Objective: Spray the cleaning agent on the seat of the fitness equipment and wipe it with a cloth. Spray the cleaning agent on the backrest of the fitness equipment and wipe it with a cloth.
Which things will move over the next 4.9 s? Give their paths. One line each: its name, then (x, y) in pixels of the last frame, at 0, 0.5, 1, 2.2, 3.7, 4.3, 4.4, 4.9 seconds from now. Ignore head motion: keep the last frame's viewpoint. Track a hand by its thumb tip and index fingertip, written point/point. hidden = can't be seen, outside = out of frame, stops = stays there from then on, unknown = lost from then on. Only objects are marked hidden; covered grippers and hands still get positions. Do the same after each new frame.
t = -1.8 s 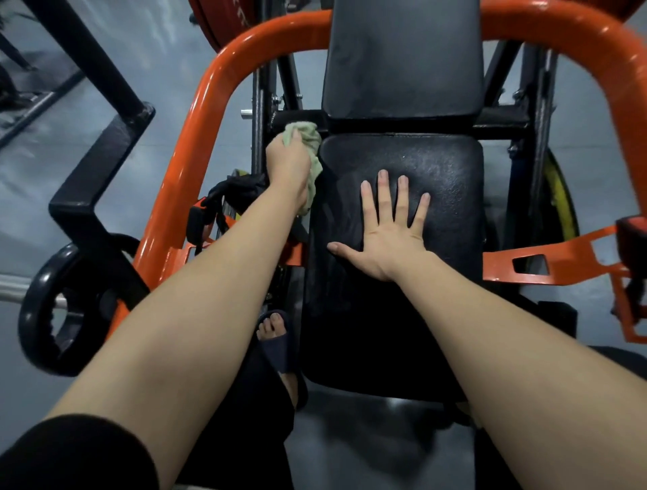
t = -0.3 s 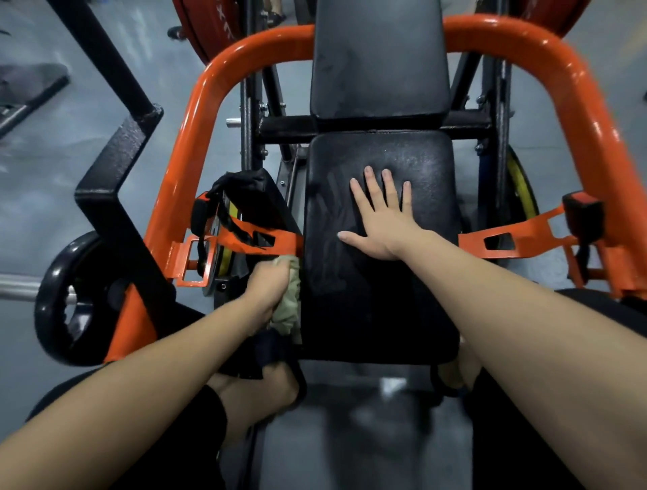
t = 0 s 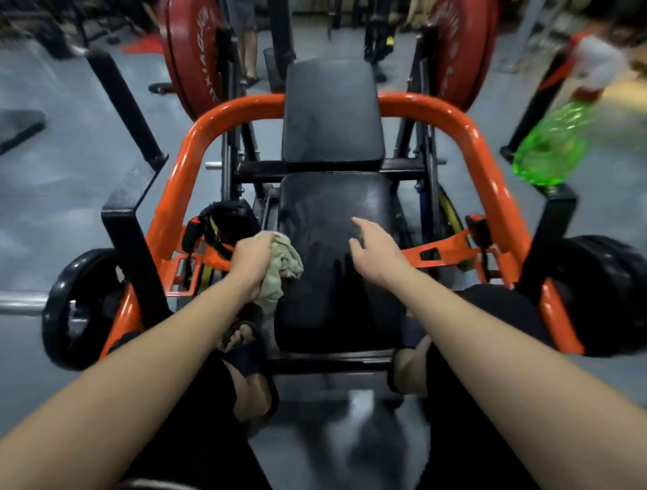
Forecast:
light green cloth: (279, 266) (413, 246) (468, 189) (276, 98) (471, 54) (461, 67) (449, 73) (349, 65)
green spray bottle: (561, 131) (561, 131) (561, 131) (331, 120) (568, 140) stops
left hand: (276, 242)/(286, 247) (425, 208)/(434, 212) (478, 158)/(481, 166) (279, 77)/(286, 95) (503, 34)/(489, 47) (491, 54)/(477, 53) (473, 63)/(466, 52) (361, 24)/(364, 67)
right hand: (353, 239)/(356, 219) (472, 247)/(468, 231) (525, 174)/(559, 173) (331, 74)/(325, 73) (590, 69)/(601, 93) (567, 94)/(629, 125) (545, 108)/(595, 141) (334, 62)/(361, 64)

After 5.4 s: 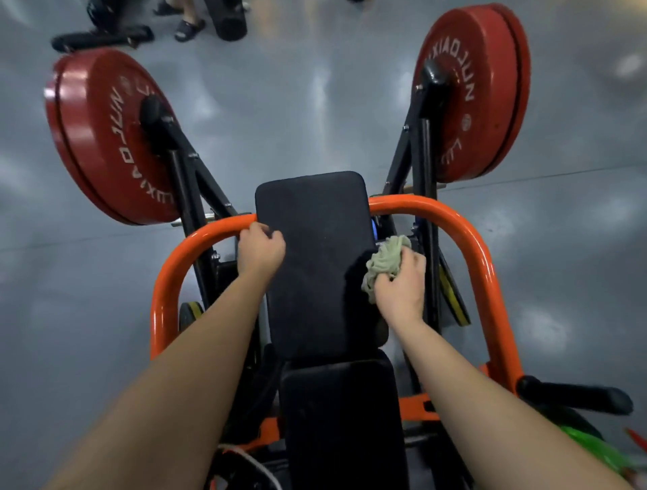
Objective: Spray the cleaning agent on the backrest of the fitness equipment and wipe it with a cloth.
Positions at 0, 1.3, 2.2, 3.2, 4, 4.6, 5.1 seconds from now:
light green cloth: (384, 263) (330, 169) (325, 161) (329, 178) (323, 189) stops
left hand: (272, 233)/(268, 233) (283, 198)/(254, 204) (284, 198)/(254, 203) (284, 197)/(254, 203) (283, 197)/(253, 203) (266, 191)/(249, 203) (248, 214)/(263, 233)
right hand: (387, 273)/(391, 250) (322, 167)/(334, 171) (316, 157)/(327, 168) (324, 177)/(328, 170) (320, 185)/(326, 179) stops

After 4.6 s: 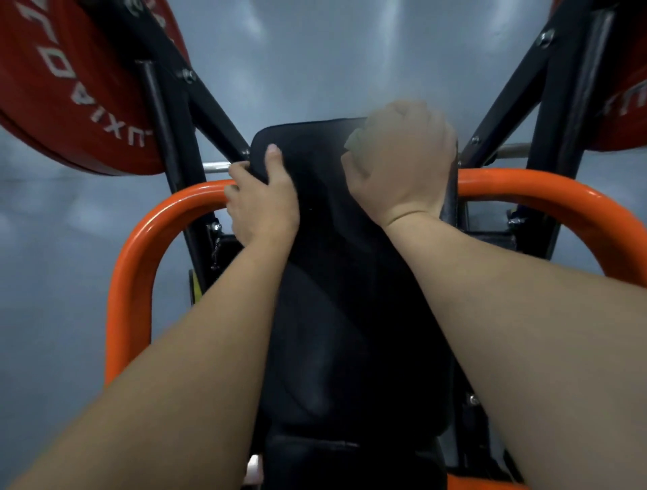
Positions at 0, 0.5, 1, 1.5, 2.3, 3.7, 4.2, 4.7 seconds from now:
light green cloth: (362, 143) (369, 149) (362, 143) (364, 145) (407, 130) (369, 368) (398, 333) (412, 284)
left hand: (267, 147)/(244, 165) (235, 185)/(264, 215) (235, 188)/(263, 212) (241, 220)/(256, 234) stops
right hand: (354, 149)/(378, 129) (360, 148)/(381, 127) (358, 148)/(382, 127) (360, 146)/(384, 134) (393, 134)/(407, 114) (365, 363)/(375, 356) (387, 329)/(408, 333) (406, 281)/(428, 284)

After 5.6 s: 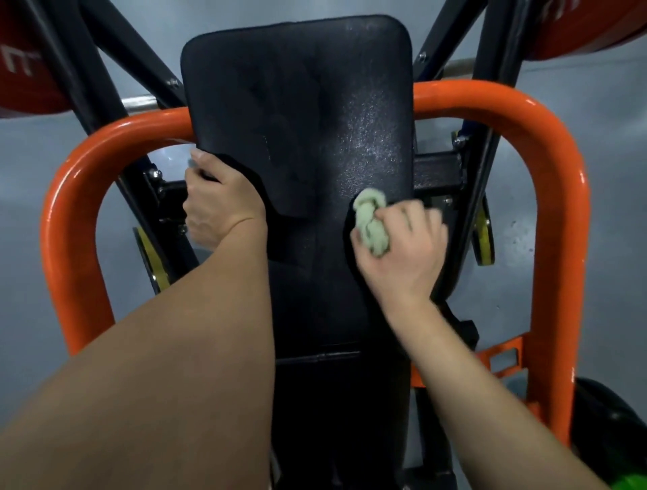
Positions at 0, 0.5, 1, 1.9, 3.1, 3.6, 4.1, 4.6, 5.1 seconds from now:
light green cloth: (371, 221) (331, 210) (309, 278) (263, 126) (269, 109) (288, 171) (296, 281) (307, 331) (317, 211)
left hand: (191, 152)/(205, 165) (189, 153)/(204, 167) (190, 152)/(203, 167) (194, 152)/(210, 171) (193, 151)/(206, 166) (194, 154)/(205, 166) (249, 285)/(240, 262) (268, 304)/(248, 273) (262, 299)/(246, 268)
right hand: (362, 222)/(381, 220) (345, 215)/(345, 199) (309, 282)/(318, 260) (259, 92)/(284, 104) (265, 114)/(285, 125) (281, 185)/(302, 184) (313, 309)/(313, 288) (301, 356)/(318, 340) (324, 211)/(352, 202)

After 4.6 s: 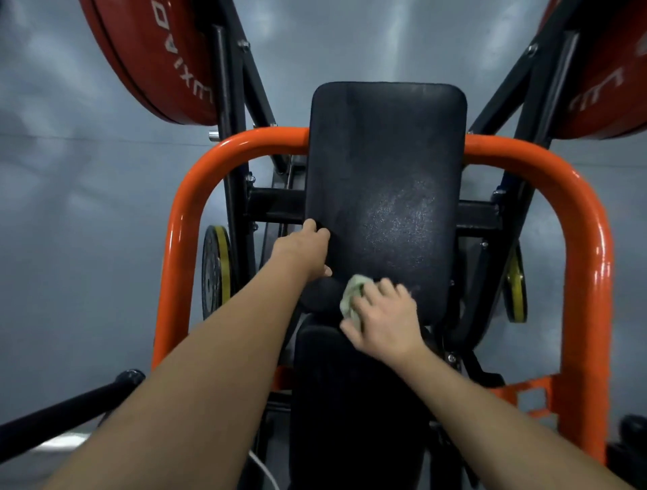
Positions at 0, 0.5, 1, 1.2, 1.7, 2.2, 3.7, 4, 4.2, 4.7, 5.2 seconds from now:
light green cloth: (355, 299) (383, 202) (358, 296) (386, 176) (351, 269) (373, 187) (396, 184) (395, 186) (391, 187) (316, 71) (348, 149)
left hand: (330, 269)/(318, 243) (325, 264)/(317, 240) (322, 261)/(314, 239) (320, 261)/(315, 243) (318, 257)/(314, 239) (325, 264)/(317, 241) (336, 254)/(322, 250) (298, 184)/(299, 195) (301, 181)/(306, 198) (303, 179)/(308, 199) (307, 171)/(310, 197)
right hand: (347, 318)/(362, 310) (389, 201)/(411, 200) (368, 297)/(371, 300) (395, 179)/(406, 177) (354, 266)/(364, 268) (375, 202)/(388, 199) (401, 180)/(418, 183) (395, 182)/(415, 181) (391, 182)/(407, 182) (311, 75)/(325, 71) (346, 142)/(359, 146)

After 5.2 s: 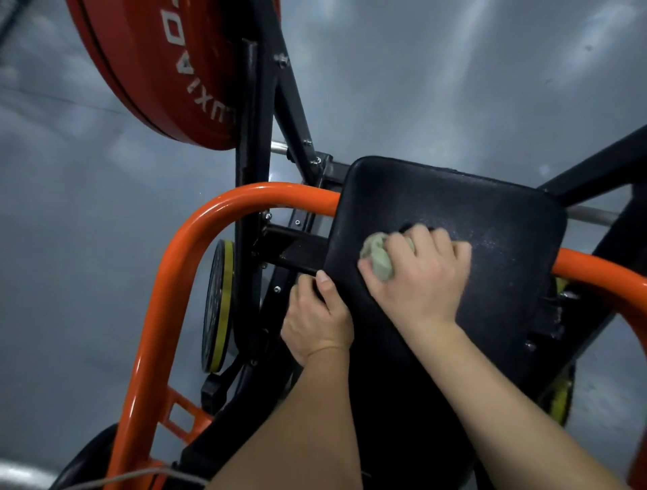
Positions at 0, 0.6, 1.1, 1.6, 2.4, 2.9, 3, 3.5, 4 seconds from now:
light green cloth: (380, 254) (411, 329) (304, 192) (331, 207) (343, 236) (339, 307) (330, 316) (326, 313) (377, 276)
left hand: (319, 274)/(322, 285) (315, 272)/(321, 287) (316, 272)/(321, 288) (317, 276)/(322, 286) (318, 270)/(324, 281) (352, 411)/(305, 318) (350, 406)/(304, 314) (349, 406)/(309, 318) (348, 405)/(302, 315)
right hand: (379, 245)/(395, 252) (408, 330)/(427, 334) (304, 193)/(316, 179) (330, 211)/(336, 184) (331, 259)/(356, 223) (338, 339)/(337, 300) (333, 348)/(325, 312) (320, 337)/(329, 309) (368, 303)/(391, 281)

